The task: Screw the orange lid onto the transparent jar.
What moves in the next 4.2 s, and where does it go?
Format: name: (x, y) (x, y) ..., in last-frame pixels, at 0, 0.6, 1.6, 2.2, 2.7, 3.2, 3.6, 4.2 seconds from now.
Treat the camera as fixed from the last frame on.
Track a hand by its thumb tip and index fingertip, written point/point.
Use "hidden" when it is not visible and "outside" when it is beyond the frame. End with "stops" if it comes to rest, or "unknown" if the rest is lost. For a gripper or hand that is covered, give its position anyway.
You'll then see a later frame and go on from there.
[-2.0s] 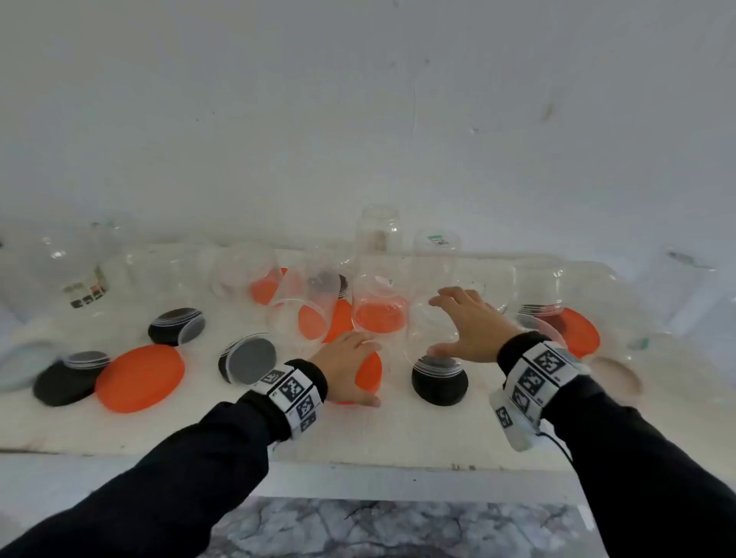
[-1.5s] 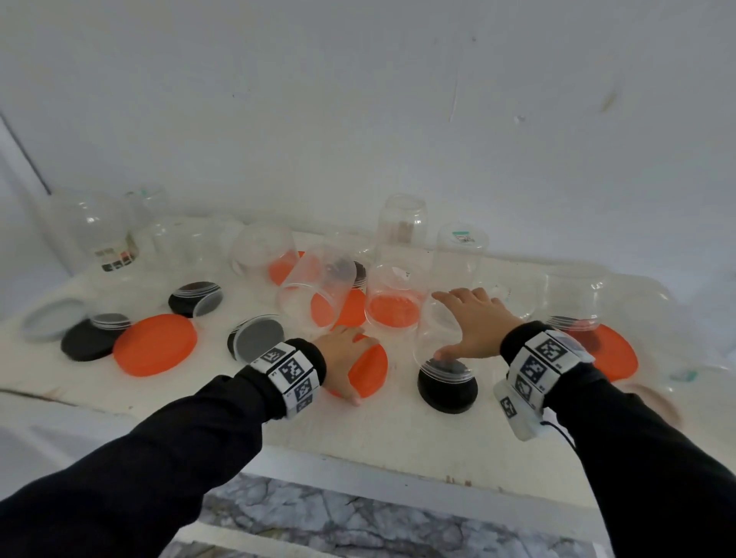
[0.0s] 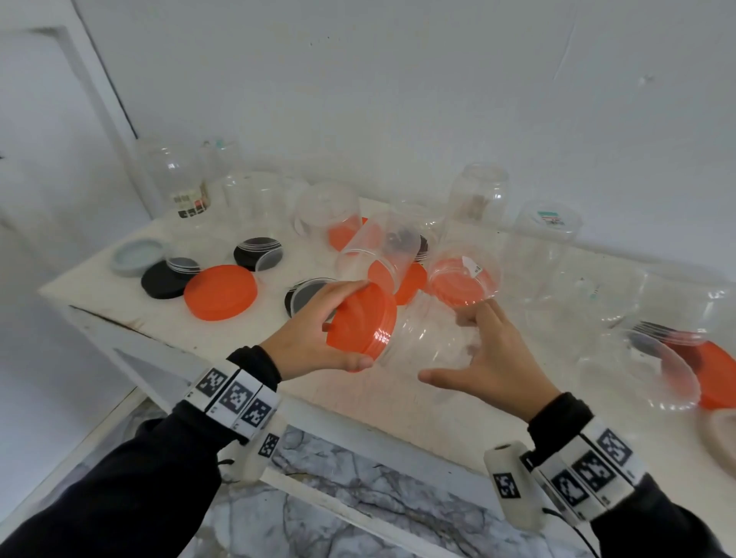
orange screw lid: (361, 321) (383, 331) (447, 357) (420, 352) (422, 350) (424, 357) stops
transparent threaded jar: (422, 333) (441, 361) (444, 385) (414, 382) (415, 382) (415, 386) (416, 387) (422, 389)
left hand: (374, 360)/(371, 278) (392, 372)/(391, 288) (441, 400)/(466, 317) (421, 404)/(412, 315) (421, 400)/(414, 316) (414, 401)/(415, 321) (417, 404)/(415, 322) (417, 409)/(416, 324)
right hand: (417, 373)/(450, 310) (431, 405)/(456, 329) (425, 409)/(452, 339) (415, 397)/(392, 298) (427, 389)/(388, 309) (423, 396)/(385, 317) (423, 401)/(380, 323) (385, 373)/(420, 323)

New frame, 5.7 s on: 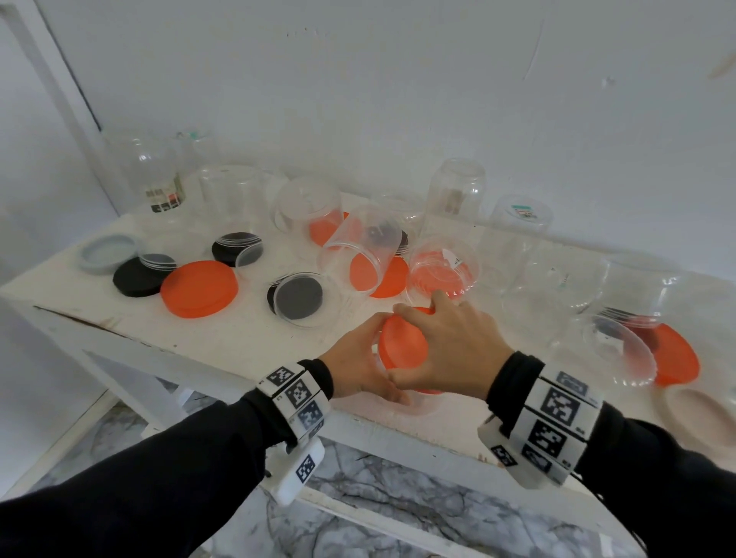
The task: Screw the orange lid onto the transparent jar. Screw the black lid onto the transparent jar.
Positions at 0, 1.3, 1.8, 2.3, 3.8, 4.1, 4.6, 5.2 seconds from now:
orange screw lid: (412, 349) (420, 353) (420, 356) (421, 356) (421, 357) (418, 355) (518, 279) (611, 157)
transparent threaded jar: (408, 380) (415, 383) (411, 384) (413, 384) (414, 386) (413, 385) (471, 281) (563, 165)
tall transparent jar: (360, 250) (360, 250) (360, 250) (360, 250) (360, 250) (360, 250) (360, 250) (375, 242)
left hand: (412, 400)/(407, 320) (418, 404)/(409, 321) (419, 404)/(412, 325) (419, 408)/(409, 324) (419, 404)/(412, 319) (417, 407)/(412, 318) (403, 284)/(399, 260) (394, 259)/(374, 232)
right hand: (383, 371)/(391, 306) (396, 385)/(389, 309) (428, 401)/(376, 330) (399, 392)/(384, 318) (402, 395)/(382, 317) (397, 387)/(385, 312) (481, 302)/(513, 215) (568, 180)/(626, 109)

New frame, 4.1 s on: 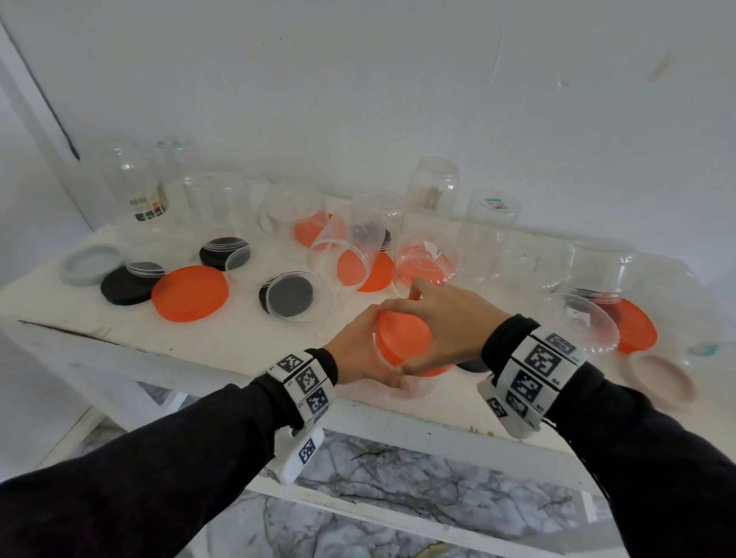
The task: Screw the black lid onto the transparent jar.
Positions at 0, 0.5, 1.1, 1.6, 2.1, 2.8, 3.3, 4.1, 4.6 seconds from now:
orange screw lid: (409, 338) (494, 259) (569, 150) (536, 152) (494, 186) (486, 190) (484, 188) (477, 189) (477, 189)
transparent threaded jar: (406, 368) (452, 264) (532, 156) (518, 170) (486, 207) (482, 217) (482, 214) (471, 216) (471, 216)
tall transparent jar: (347, 247) (347, 247) (360, 239) (368, 235) (368, 237) (370, 236) (369, 236) (361, 232) (352, 248)
left hand: (412, 384)/(401, 306) (392, 273)/(386, 252) (381, 252)/(360, 229) (383, 255)/(373, 230) (385, 255)/(374, 226) (384, 251)/(374, 222) (386, 250)/(372, 221) (316, 297)/(306, 262) (300, 326)/(308, 265)
right hand: (392, 368)/(376, 301) (464, 283)/(487, 204) (533, 173)/(578, 108) (514, 168)/(529, 125) (479, 200)/(476, 171) (489, 209)/(483, 189) (488, 193)/(484, 175) (384, 251)/(353, 206) (374, 271)/(324, 222)

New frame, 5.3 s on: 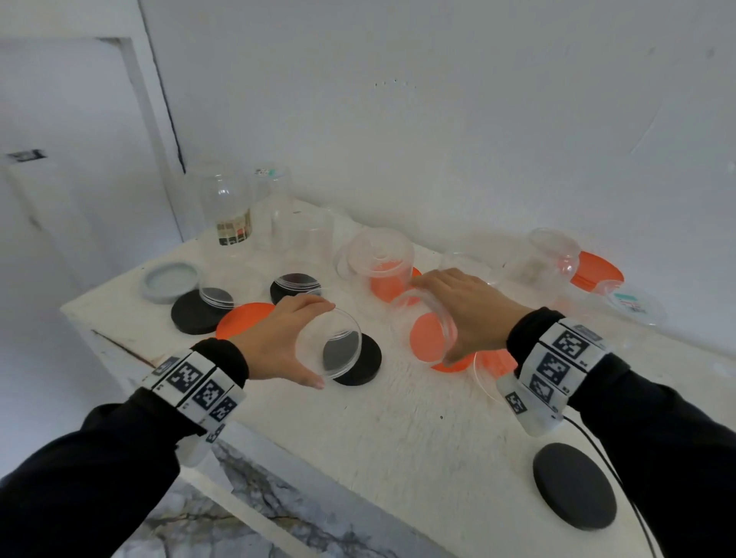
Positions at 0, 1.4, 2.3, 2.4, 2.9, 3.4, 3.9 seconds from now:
clear plastic lid: (329, 343) (359, 322) (414, 335) (414, 335) (404, 341) stops
tall transparent jar: (428, 322) (416, 362) (415, 366) (411, 363) (397, 373) stops
left hand: (326, 387)/(337, 302) (363, 367)/(364, 280) (404, 390)/(413, 282) (391, 384)/(400, 288) (401, 386)/(407, 313) (392, 382)/(408, 320) (396, 384)/(408, 320)
right hand: (433, 364)/(407, 282) (398, 398)/(437, 331) (389, 403)/(440, 320) (400, 388)/(446, 305) (408, 379)/(369, 304) (430, 380)/(364, 320) (425, 383)/(363, 324)

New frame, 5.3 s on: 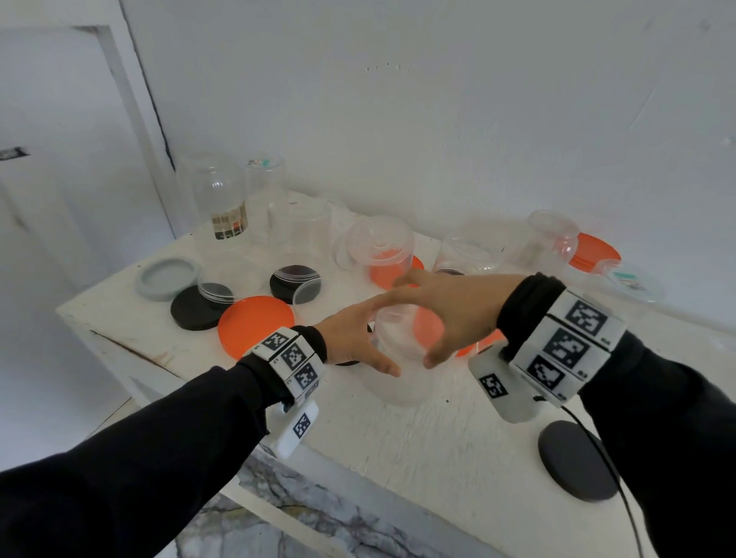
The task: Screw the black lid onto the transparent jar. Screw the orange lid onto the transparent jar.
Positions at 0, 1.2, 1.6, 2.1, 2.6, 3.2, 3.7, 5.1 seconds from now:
clear plastic lid: (409, 329) (412, 327) (413, 329) (490, 230) (450, 160) (416, 174) (412, 185) (422, 188)
tall transparent jar: (403, 361) (405, 363) (404, 363) (455, 251) (438, 183) (410, 198) (406, 209) (417, 212)
left hand: (406, 372)/(412, 303) (408, 376)/(412, 303) (411, 382)/(413, 307) (338, 230)/(342, 214) (323, 215)/(312, 194) (324, 214)/(319, 200) (324, 215)/(319, 201) (326, 291)/(329, 269)
right hand: (416, 368)/(368, 300) (397, 365)/(374, 298) (405, 368)/(394, 288) (461, 275)/(487, 179) (428, 192)/(455, 129) (409, 197)/(409, 164) (408, 204)/(406, 175) (374, 288)/(350, 218)

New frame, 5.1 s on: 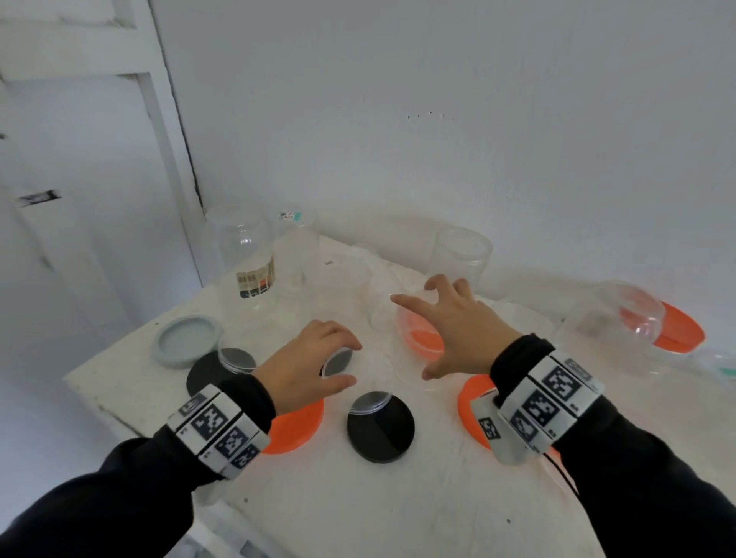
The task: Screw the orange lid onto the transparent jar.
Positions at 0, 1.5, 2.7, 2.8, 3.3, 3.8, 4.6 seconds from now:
clear plastic lid: (357, 379) (354, 389) (500, 433) (504, 430) (493, 431) (477, 421) (479, 429)
wide transparent jar: (427, 336) (457, 415) (495, 469) (497, 471) (487, 481) (466, 471) (471, 480)
left hand: (364, 380)/(366, 345) (356, 453)/(381, 356) (509, 509)/(535, 399) (518, 516)/(542, 405) (484, 518)/(476, 366) (482, 498)/(483, 391) (491, 504)/(493, 399)
right hand: (418, 372)/(392, 287) (441, 474)/(501, 420) (473, 520)/(518, 435) (473, 520)/(519, 434) (509, 531)/(553, 376) (490, 507)/(462, 374) (512, 522)/(451, 398)

